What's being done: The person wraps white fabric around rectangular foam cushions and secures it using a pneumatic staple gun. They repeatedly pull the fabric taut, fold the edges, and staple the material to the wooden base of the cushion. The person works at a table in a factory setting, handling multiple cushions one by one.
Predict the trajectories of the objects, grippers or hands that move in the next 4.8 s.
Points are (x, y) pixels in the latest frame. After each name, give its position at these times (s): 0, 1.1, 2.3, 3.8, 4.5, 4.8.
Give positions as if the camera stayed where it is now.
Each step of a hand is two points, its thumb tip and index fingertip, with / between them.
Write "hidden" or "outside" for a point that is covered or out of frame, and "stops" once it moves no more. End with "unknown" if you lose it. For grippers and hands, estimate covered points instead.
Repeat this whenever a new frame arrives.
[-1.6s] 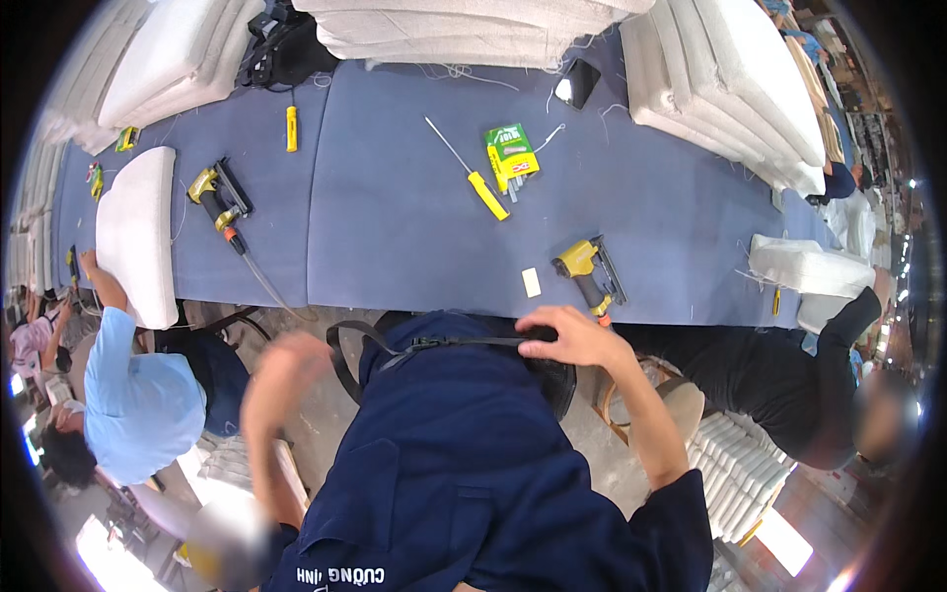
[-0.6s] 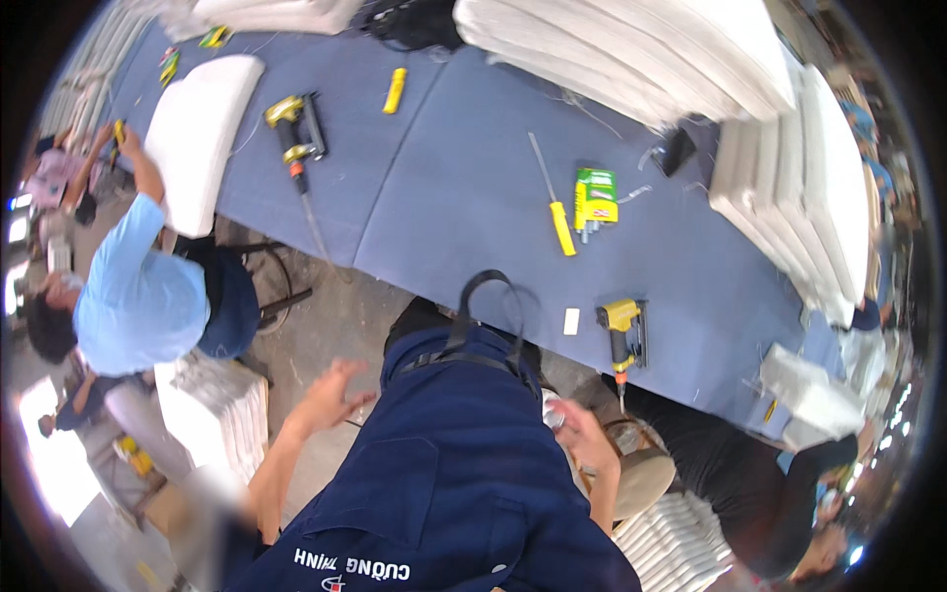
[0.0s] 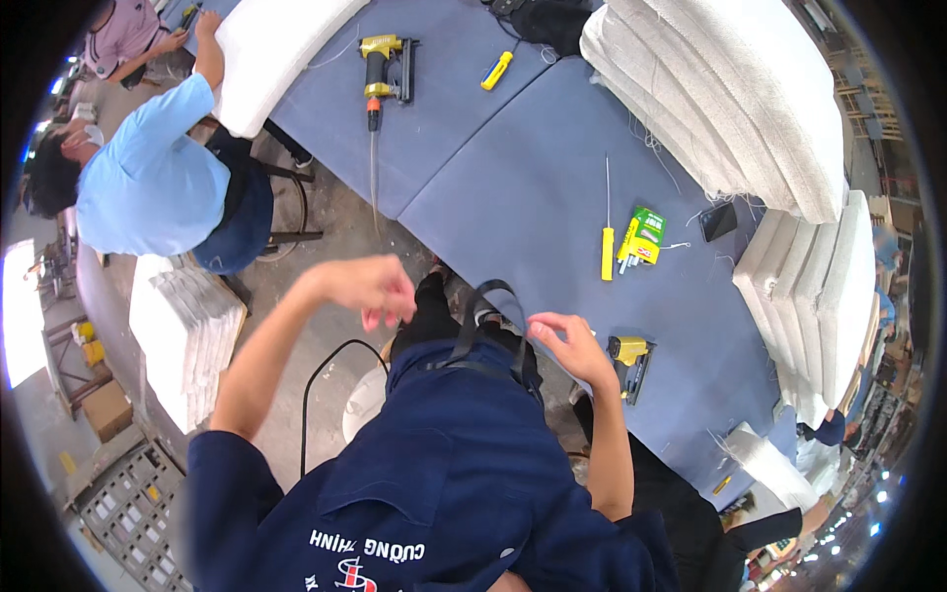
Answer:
left hand: (411, 328)/(404, 331) (331, 514)/(336, 514) (430, 339)/(436, 331) (441, 326)/(444, 319) (402, 268)/(396, 270) (367, 312)/(365, 310)
right hand: (533, 334)/(533, 324) (550, 427)/(546, 414) (469, 356)/(459, 355) (520, 338)/(519, 344) (640, 223)/(662, 228) (691, 217)/(695, 221)

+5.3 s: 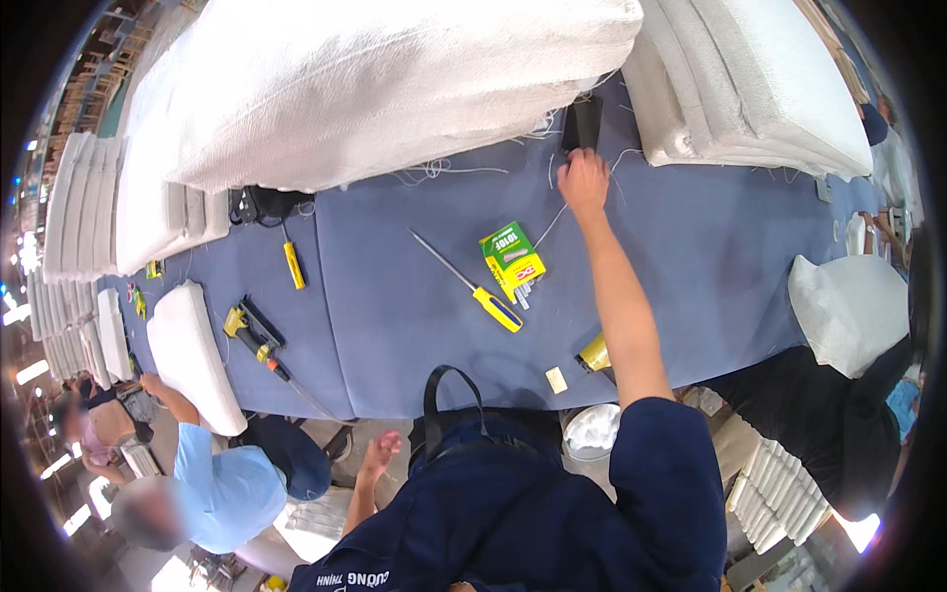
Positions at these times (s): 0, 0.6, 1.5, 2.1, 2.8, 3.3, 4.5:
black smartphone: (582, 126) (593, 105) (593, 105) (593, 105) hidden hidden hidden
green and yellow staple box: (512, 259) (508, 247) (576, 203) stops
long yellow-handled screwdriver: (476, 290) (476, 290) (539, 240) stops
white fabric cushion with wooden base: (370, 44) (370, 44) (370, 44) (370, 44) (307, 27) (372, 368) (376, 306)
left hand: (393, 438)/(398, 435) (405, 425)/(397, 412) (327, 363)/(315, 355) (172, 156)/(193, 134) (149, 182)/(191, 139) (285, 436)/(314, 401) (342, 510)/(262, 493)
right hand: (562, 172)/(575, 154) (500, 277)/(532, 227) (547, 276)/(557, 260) (648, 5)/outside outside unknown

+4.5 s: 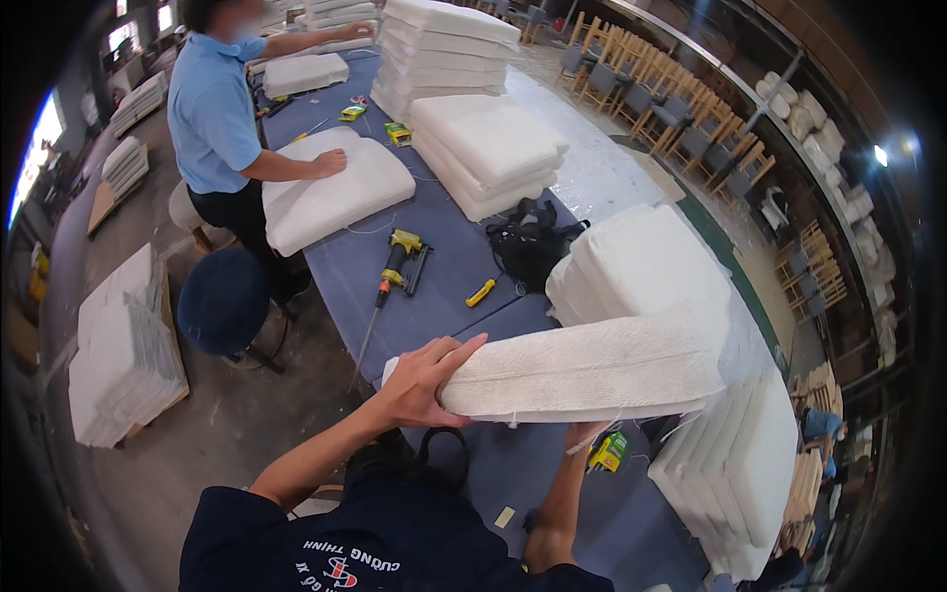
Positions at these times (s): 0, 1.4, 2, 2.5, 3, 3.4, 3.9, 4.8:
white fabric cushion with wooden base: (570, 377) (523, 376) (518, 377) (519, 376) (517, 381) (528, 392) (541, 377) (498, 374)
left hand: (468, 415)/(485, 336) (431, 384)/(465, 367) (448, 345)/(458, 340) (447, 337)/(460, 330) (442, 344)/(454, 337) (434, 370)/(456, 350) (429, 357)/(445, 340) (423, 383)/(425, 370)
right hand: (616, 411)/(604, 395) (492, 393)/(503, 391) (473, 358)/(493, 353) (454, 358)/(479, 348) (450, 360)/(469, 351) (454, 368)/(471, 369) (439, 374)/(451, 367) (444, 375)/(435, 399)

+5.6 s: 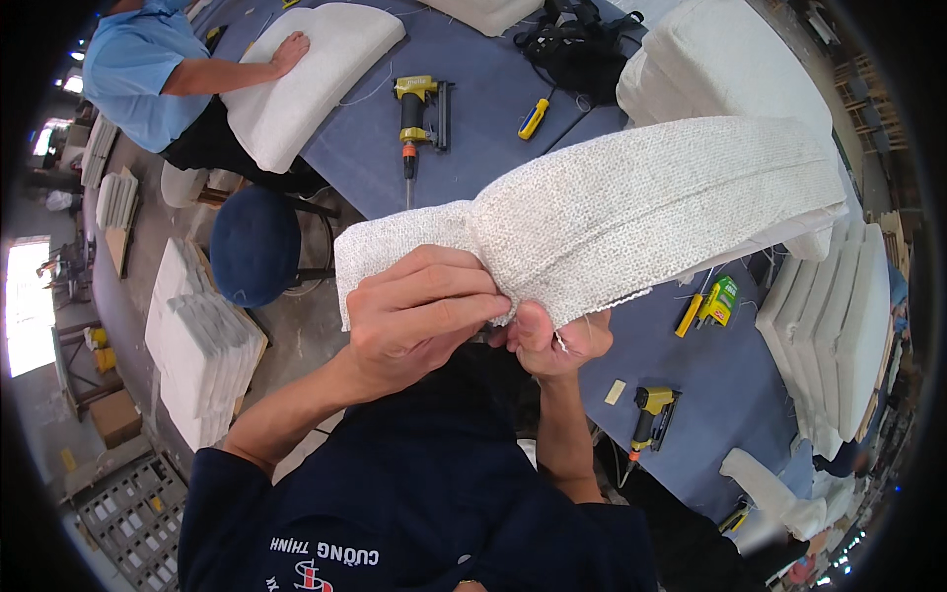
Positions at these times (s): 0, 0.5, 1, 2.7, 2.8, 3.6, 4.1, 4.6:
yellow pneumatic staple gun: (653, 416) (653, 416) (653, 416) (653, 416) (653, 416) (627, 383) (568, 413) (562, 392)
white fabric cushion with wooden base: (592, 229) (600, 282) (608, 332) (655, 276) (652, 274) (642, 311) (665, 291) (670, 288)
left hand: (483, 314)/(502, 297) (481, 359)/(500, 348) (458, 414)/(477, 396) (469, 322)/(534, 284) (460, 319)/(520, 277) (539, 303)/(584, 249) (533, 305)/(578, 265) (529, 316)/(568, 283)
right hand: (512, 297)/(504, 294) (512, 365)/(525, 330) (496, 419)/(513, 396) (589, 384)/(619, 370) (614, 380)/(645, 366) (605, 392)/(629, 375) (541, 414)/(583, 363) (550, 401)/(579, 359)

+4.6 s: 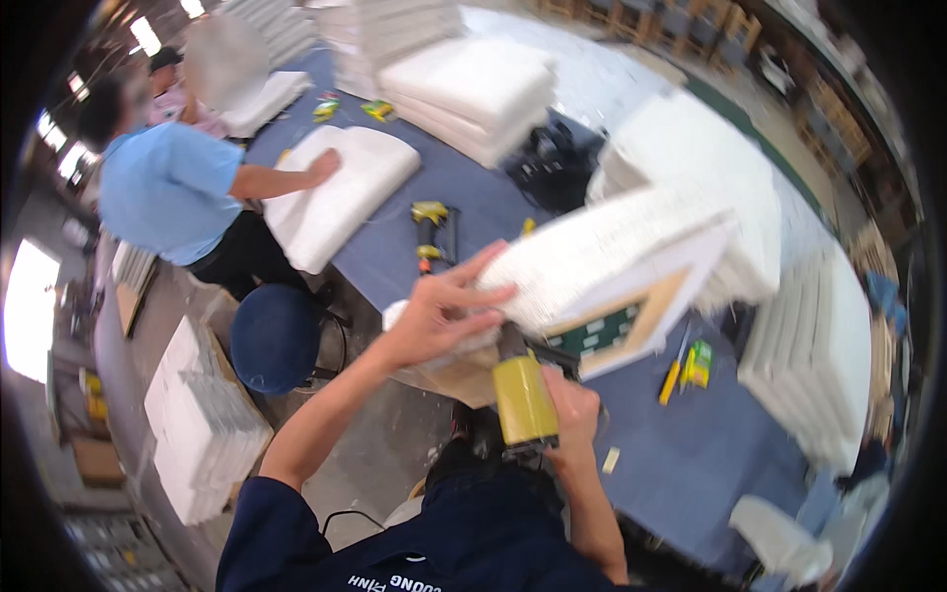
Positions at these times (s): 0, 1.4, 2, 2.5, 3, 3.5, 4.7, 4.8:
yellow pneumatic staple gun: (528, 392) hidden (672, 451) stops
white fabric cushion with wooden base: (584, 289) (610, 281) (520, 322) (580, 325) (606, 334) (576, 316) (610, 247) (636, 242)
left hand: (493, 322)/(514, 293) (508, 407)/(434, 339) (533, 460)/(543, 434) (667, 322)/(676, 289) (702, 310)/(705, 300) (712, 342)/(703, 334) (641, 301)/(662, 268) (643, 291)/(663, 263)
right hand: (519, 402)/(537, 364) (729, 315)/(720, 295) (558, 323)/(575, 289) (727, 312)/(731, 301) (703, 321)/(715, 303) (690, 321)/(685, 304) (659, 286)/(649, 296) (664, 269)/(653, 292)

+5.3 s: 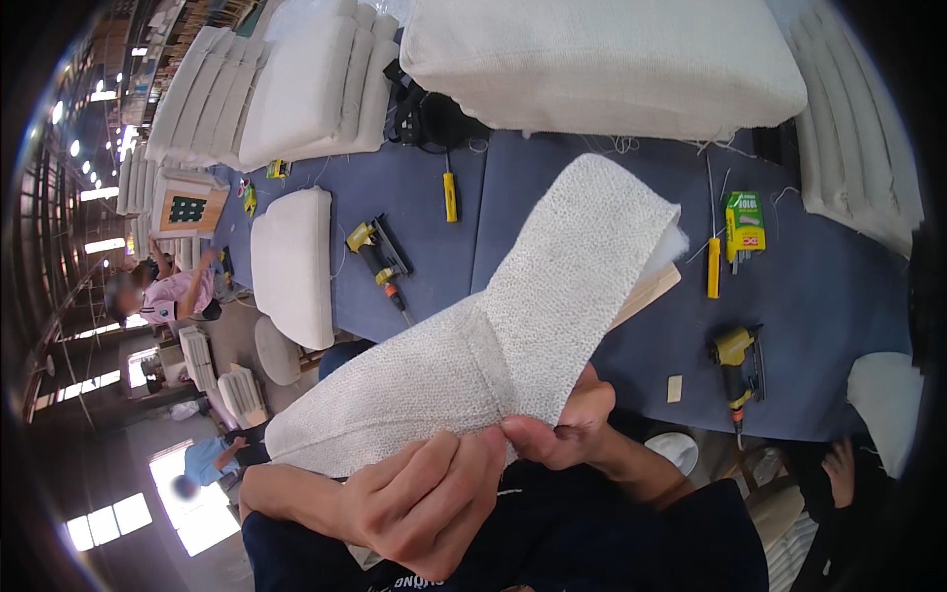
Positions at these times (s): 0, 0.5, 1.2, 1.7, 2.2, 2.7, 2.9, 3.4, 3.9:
yellow pneumatic staple gun: (738, 366) (738, 366) (738, 366) (738, 366) (738, 366) (740, 361) (747, 373) (588, 559) (565, 546)
white fabric cushion with wooden base: (488, 355) (469, 336) (419, 384) (431, 367) (432, 391) (448, 403) (463, 415) stops
left hand: (461, 472)/(486, 442) (412, 418)/(458, 379) (527, 457)/(522, 441) (570, 389)/(563, 317) (549, 394)/(570, 323) (552, 397)/(588, 312) (549, 397)/(590, 319) (537, 391)/(578, 321) (529, 395)/(583, 327)
right hand: (498, 404)/(502, 417) (487, 382)/(494, 428) (581, 387)/(595, 387) (615, 337)/(610, 314) (636, 347)/(618, 347) (725, 365)/(750, 340) (735, 364)/(751, 353) (603, 498)/(610, 429) (589, 473)/(591, 426)

